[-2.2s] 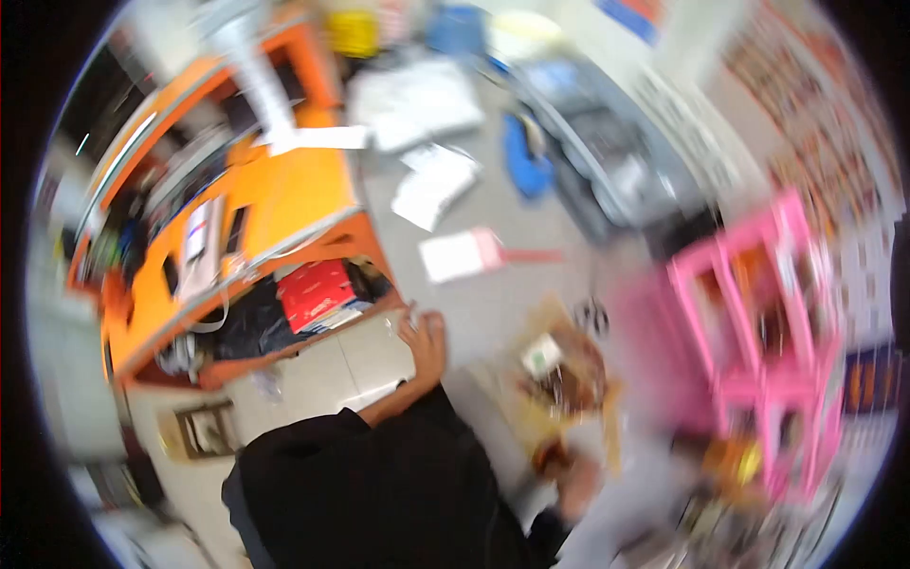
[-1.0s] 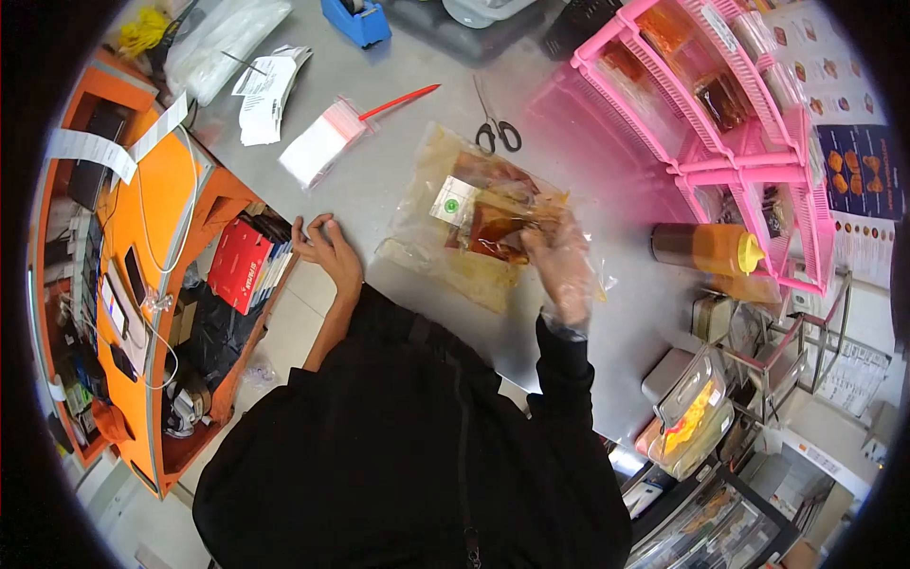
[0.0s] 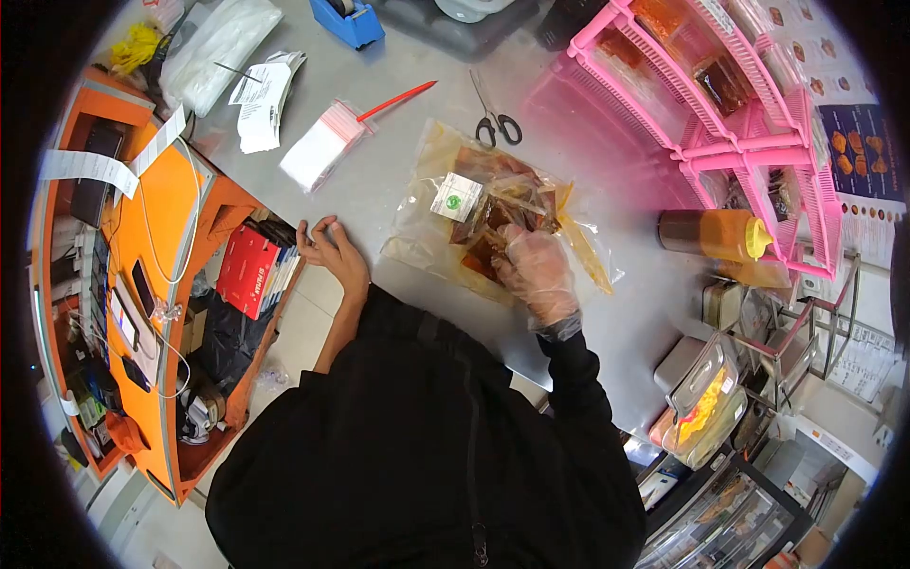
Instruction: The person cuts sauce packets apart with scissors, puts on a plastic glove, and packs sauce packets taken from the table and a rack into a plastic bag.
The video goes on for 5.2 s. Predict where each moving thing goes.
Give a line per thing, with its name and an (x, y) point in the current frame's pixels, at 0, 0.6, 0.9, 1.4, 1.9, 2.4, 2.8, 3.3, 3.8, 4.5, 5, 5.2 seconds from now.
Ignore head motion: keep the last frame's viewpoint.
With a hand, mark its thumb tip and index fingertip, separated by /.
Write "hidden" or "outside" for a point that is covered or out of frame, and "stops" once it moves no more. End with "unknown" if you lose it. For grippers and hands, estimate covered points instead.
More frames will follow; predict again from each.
bunch of brown sauce packets: (486, 252) (497, 229) (484, 257) (478, 263) (493, 271) (704, 114) (717, 81) (710, 87) (702, 78) (709, 77) stops
right hand: (504, 261)/(510, 238) (516, 236)/(530, 207) (503, 262)/(502, 243) (500, 270)/(489, 249) (511, 276)/(505, 262) (701, 121)/(694, 101) (727, 99)/(731, 87) (727, 92)/(738, 67) (714, 79)/(714, 65) (719, 72)/(733, 66) (696, 82)/(732, 77) (697, 78)/(724, 74)

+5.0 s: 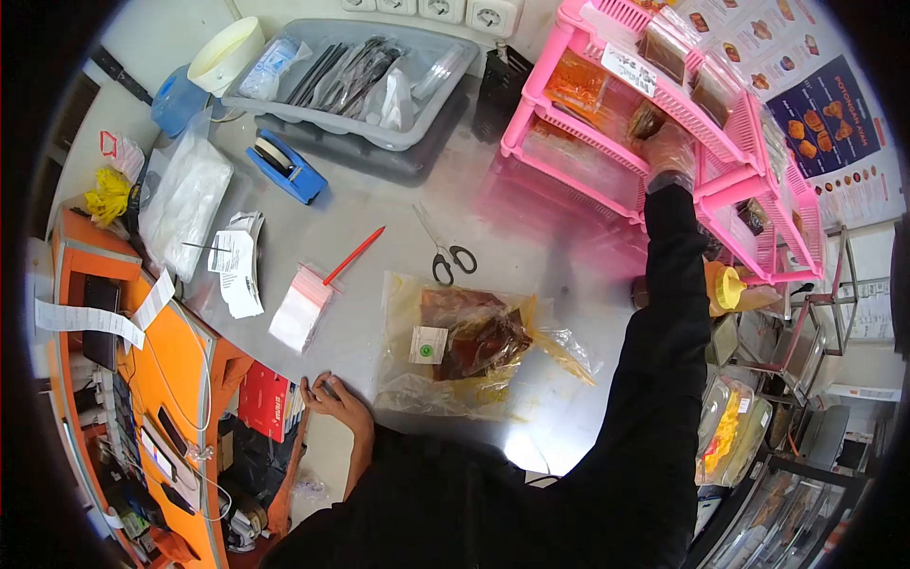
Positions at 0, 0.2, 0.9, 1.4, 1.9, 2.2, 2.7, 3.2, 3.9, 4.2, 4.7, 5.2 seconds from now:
clear plastic bag with label: (461, 347) (461, 347) (461, 347) (461, 347) (457, 350) (455, 348) (452, 349) (450, 340) (451, 351) (441, 366) stops
bunch of brown sauce packets: hidden hidden hidden hidden hidden hidden hidden (487, 380) (503, 424) (535, 446) (430, 447) (415, 431)
left hand: (330, 379)/(324, 375) (331, 379)/(326, 375) (333, 379)/(325, 375) (334, 378)/(327, 373) (336, 377)/(327, 372) (368, 326)/(370, 317) (376, 325)/(379, 308) (385, 316)/(382, 294) (377, 305)/(364, 288) (368, 314)/(355, 294) (341, 356)/(331, 342) (340, 361)/(334, 351)
right hand: (635, 138)/(669, 114) (635, 131)/(662, 112) (645, 140)/(657, 120) (533, 363)/(541, 353) (515, 365)/(531, 349) (499, 380)/(503, 371) (484, 378)/(480, 345) (490, 346)/(491, 327) (531, 385)/(528, 370) (587, 388)/(581, 371) (508, 379)/(490, 358) (466, 374)/(462, 346)

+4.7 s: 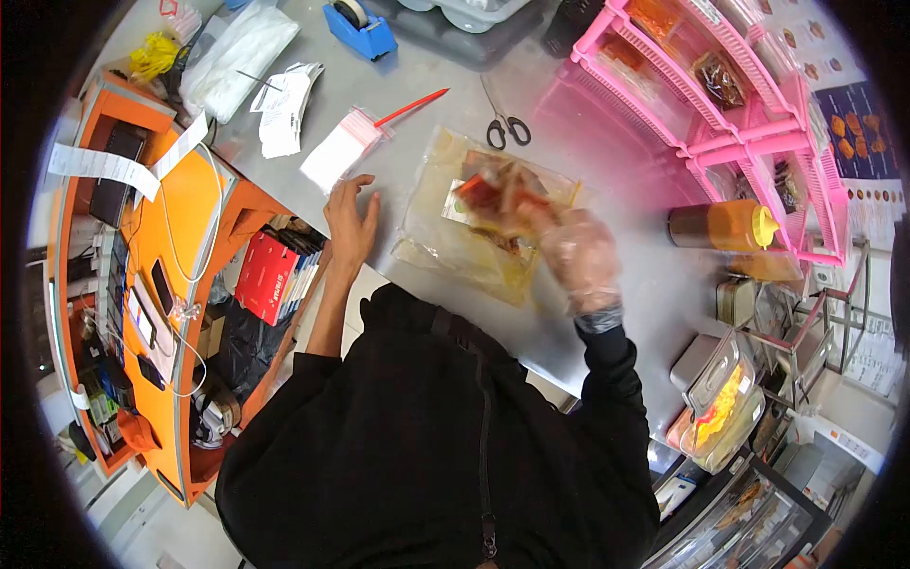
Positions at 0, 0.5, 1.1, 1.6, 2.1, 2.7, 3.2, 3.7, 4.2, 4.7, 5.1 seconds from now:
bunch of brown sauce packets: (500, 199) (478, 214) stops
amber sauce packets: hidden hidden (558, 210) (502, 196) (478, 210) (447, 213) (442, 214) (438, 226) (439, 228) (446, 226) (429, 239)
right hand: (551, 239)/(539, 208) (505, 232)/(509, 198) (563, 216)/(573, 203) (511, 203)/(513, 190) (499, 202)/(504, 195) (459, 216)/(461, 187) (450, 236)/(472, 189) (437, 245)/(439, 243) (444, 232)/(440, 212) (455, 231)/(474, 200) (440, 250)/(441, 224)

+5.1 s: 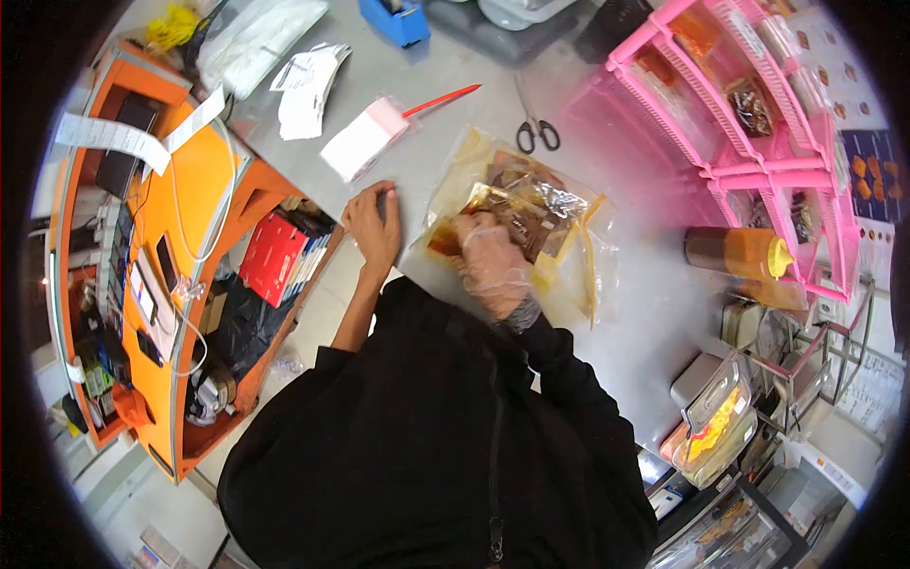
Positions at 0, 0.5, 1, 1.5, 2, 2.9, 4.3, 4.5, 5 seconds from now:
amber sauce packets: (452, 239) (469, 240) (756, 104) (744, 106) (747, 97) (744, 95) hidden hidden hidden
right hand: (463, 251)/(466, 225) (465, 256)/(470, 225) (763, 133)/(766, 128) (756, 122)/(764, 113) (737, 115)/(752, 110) (739, 110)/(751, 94) (684, 162)/(681, 136) (610, 214)/(603, 198) (498, 235)/(519, 190)

